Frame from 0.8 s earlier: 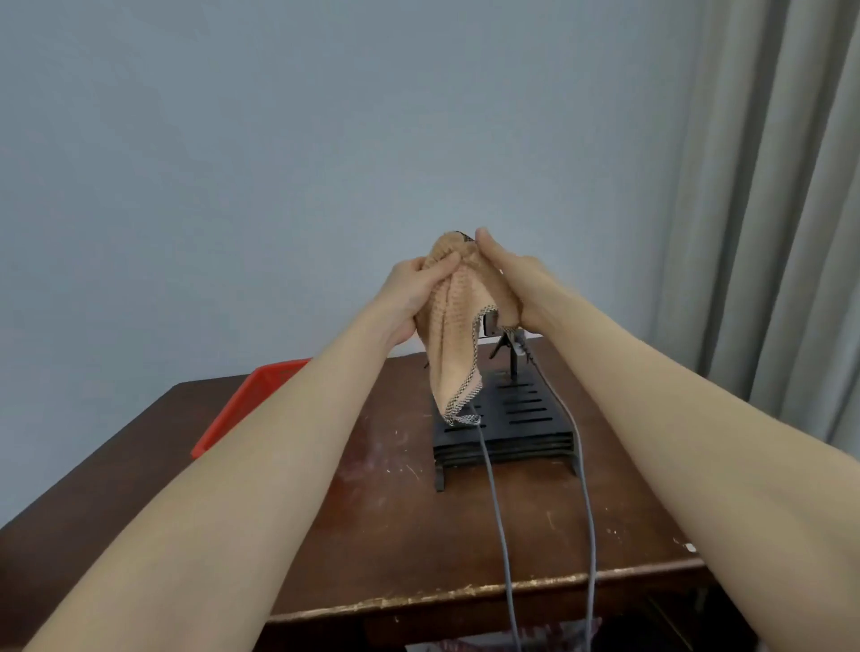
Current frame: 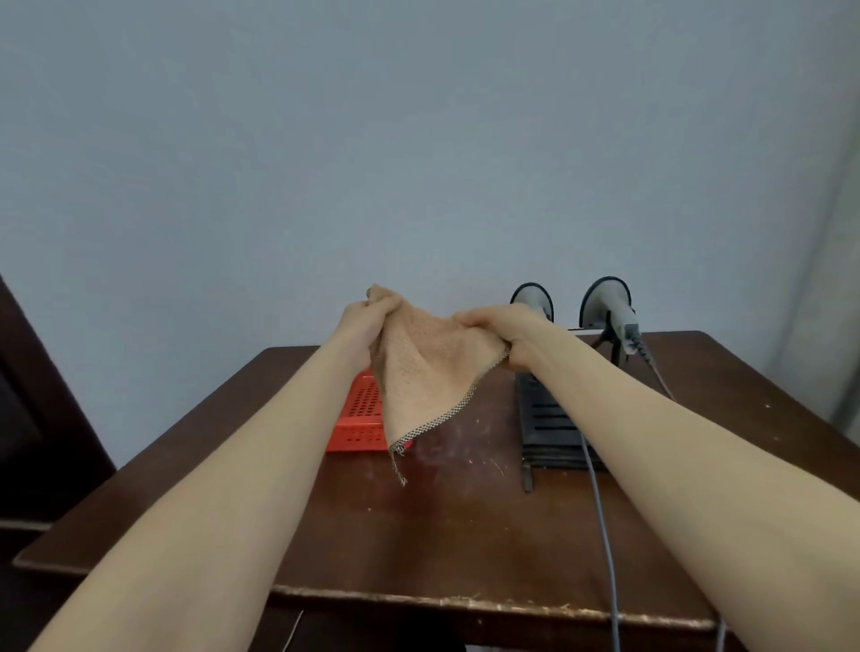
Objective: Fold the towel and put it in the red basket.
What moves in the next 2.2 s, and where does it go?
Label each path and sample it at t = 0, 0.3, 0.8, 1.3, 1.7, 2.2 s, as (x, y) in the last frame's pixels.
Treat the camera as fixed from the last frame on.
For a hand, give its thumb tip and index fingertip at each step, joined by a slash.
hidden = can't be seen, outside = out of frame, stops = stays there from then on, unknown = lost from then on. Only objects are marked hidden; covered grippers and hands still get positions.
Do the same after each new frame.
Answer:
tan towel with checkered trim: (427, 363) (422, 350) (447, 375) (430, 367) (408, 349) (427, 347)
left hand: (403, 301)/(401, 309) (385, 311)/(390, 285) (410, 322)/(416, 325) (368, 298)/(372, 315) (337, 303)/(332, 321) (393, 282)/(410, 312)
right hand: (453, 321)/(456, 325) (488, 331)/(469, 312) (474, 304)/(479, 305) (466, 343)/(460, 326) (468, 321)/(481, 336) (418, 310)/(415, 311)

